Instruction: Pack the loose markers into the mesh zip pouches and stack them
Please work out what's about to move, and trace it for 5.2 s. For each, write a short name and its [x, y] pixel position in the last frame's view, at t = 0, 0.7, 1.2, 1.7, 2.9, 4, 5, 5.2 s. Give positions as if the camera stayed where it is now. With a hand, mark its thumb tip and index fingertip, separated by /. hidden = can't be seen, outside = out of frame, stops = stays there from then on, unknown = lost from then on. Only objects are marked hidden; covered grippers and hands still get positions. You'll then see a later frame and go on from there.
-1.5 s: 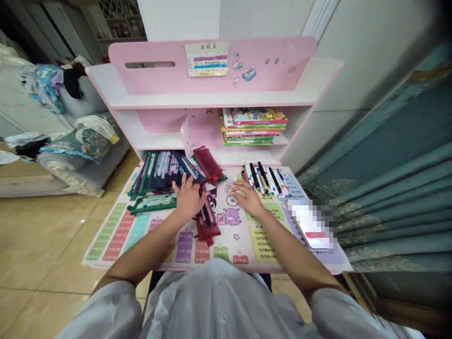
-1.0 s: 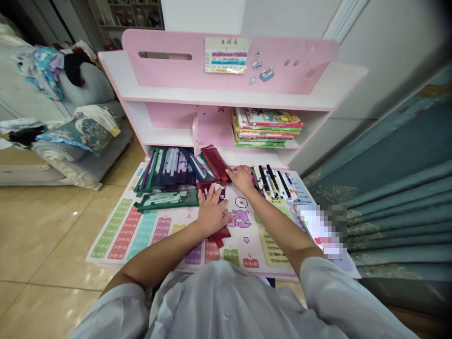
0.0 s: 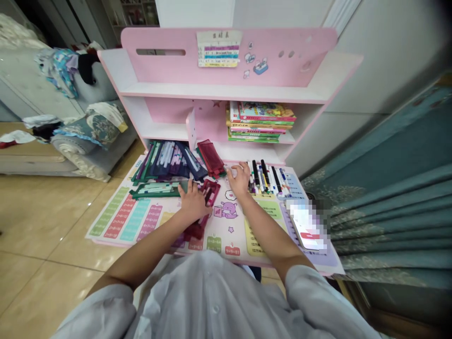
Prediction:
red mesh pouch with pink-white markers: [198, 211] [168, 207] [159, 202] stops
red mesh zip pouch: [210, 157] [210, 157] [210, 159] [209, 158] [203, 198] [191, 205] stops
left hand: [213, 206]/[201, 191] [176, 209]/[179, 204] [160, 208]/[169, 196] [183, 197]/[186, 186] [201, 197]/[200, 202] [223, 197]/[224, 198] stops
right hand: [228, 169]/[230, 168] [226, 171]/[229, 170] [219, 168]/[223, 170] [218, 165]/[221, 167] [224, 198]/[222, 192] [225, 200]/[225, 198] stops

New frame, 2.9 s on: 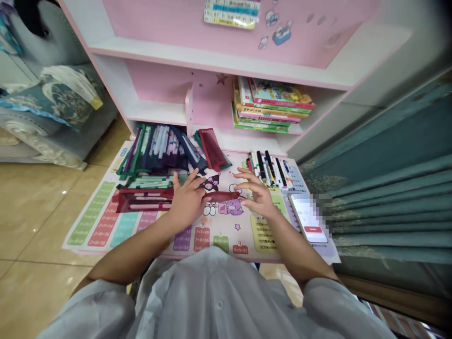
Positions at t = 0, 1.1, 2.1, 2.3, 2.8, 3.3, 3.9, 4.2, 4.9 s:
red mesh zip pouch: [212, 198] [197, 206] [198, 206] [198, 204] [198, 203] [199, 203] [205, 202] stops
left hand: [207, 195]/[206, 201] [234, 196]/[234, 197] [230, 194]/[229, 198] [228, 194]/[228, 198] [227, 195]/[226, 200] [224, 196]/[223, 201] [220, 196]/[218, 201] [220, 196]/[218, 202] [215, 195]/[214, 201]
right hand: [239, 199]/[234, 191] [237, 199]/[235, 197] [232, 199]/[233, 196] [232, 198]/[235, 198] [232, 199]/[235, 199] [233, 201]/[237, 201] stops

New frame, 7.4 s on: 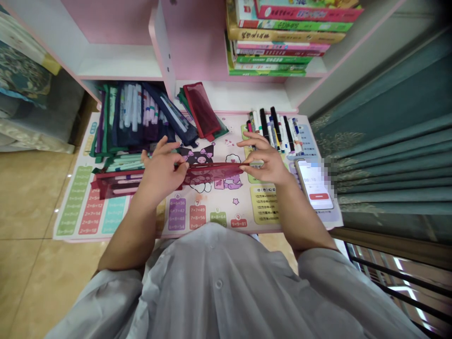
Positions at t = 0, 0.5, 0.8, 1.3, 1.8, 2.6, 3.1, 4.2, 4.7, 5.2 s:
red mesh zip pouch: [203, 173] [203, 173] [202, 173] [203, 172] [203, 172] [201, 173] [201, 193] [210, 179] [214, 178] [215, 174]
left hand: [185, 164]/[185, 171] [176, 161]/[175, 169] [171, 161]/[170, 168] [165, 160]/[164, 167] [161, 160]/[160, 165] [160, 163]/[158, 169] [202, 187]/[195, 189] [213, 178]/[215, 179] [214, 176]/[215, 180] [209, 170]/[207, 178]
right hand: [240, 168]/[249, 168] [241, 168]/[249, 168] [240, 168]/[248, 168] [241, 167]/[249, 167] [241, 166]/[249, 166] [241, 166]/[242, 165] [236, 165]/[234, 164] [214, 167]/[216, 172] [218, 173]/[216, 173] [270, 137]/[272, 137]

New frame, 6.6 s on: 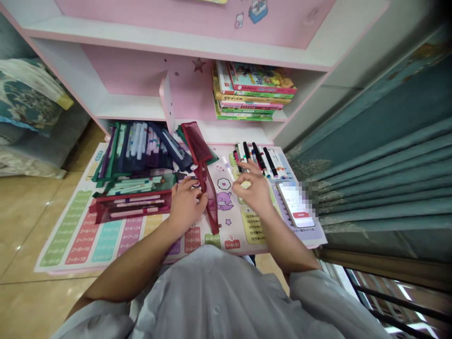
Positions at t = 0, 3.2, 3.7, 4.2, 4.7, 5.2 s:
thick white marker: hidden hidden [229, 176] [204, 193] hidden hidden

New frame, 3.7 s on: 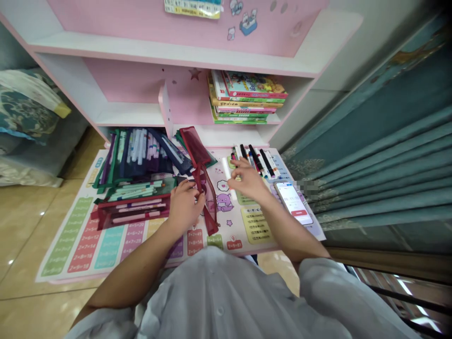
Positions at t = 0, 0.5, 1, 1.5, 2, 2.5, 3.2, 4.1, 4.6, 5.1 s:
thick white marker: [229, 178] [205, 195] hidden hidden hidden hidden hidden hidden hidden hidden
black marker: [245, 157] [245, 157] [245, 157] [245, 157] [245, 157] [245, 157] [245, 157] [245, 157] [223, 173] [208, 190]
right hand: [229, 182]/[232, 185] [204, 199]/[207, 201] [248, 164]/[248, 164] [253, 166]/[255, 167] [250, 168]/[252, 168] [216, 196]/[217, 197] [221, 177]/[222, 178] [245, 167]/[246, 169] [234, 183]/[239, 188] [214, 200]/[220, 204]

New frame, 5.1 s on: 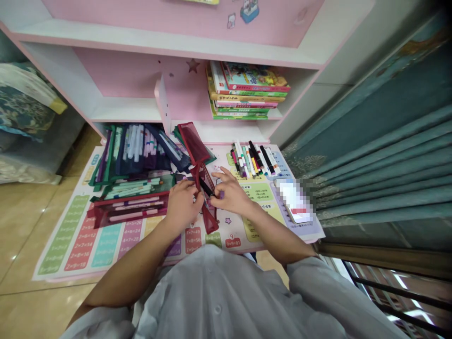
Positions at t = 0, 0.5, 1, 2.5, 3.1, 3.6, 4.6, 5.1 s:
white marker with colored cap: hidden hidden hidden [214, 187] [207, 196] hidden hidden hidden
right hand: [212, 198]/[218, 202] [210, 187]/[214, 190] [239, 167]/[244, 165] [229, 193]/[232, 194] [206, 208]/[208, 207] [222, 177]/[224, 179] [238, 169]/[241, 171] [242, 167]/[242, 169]

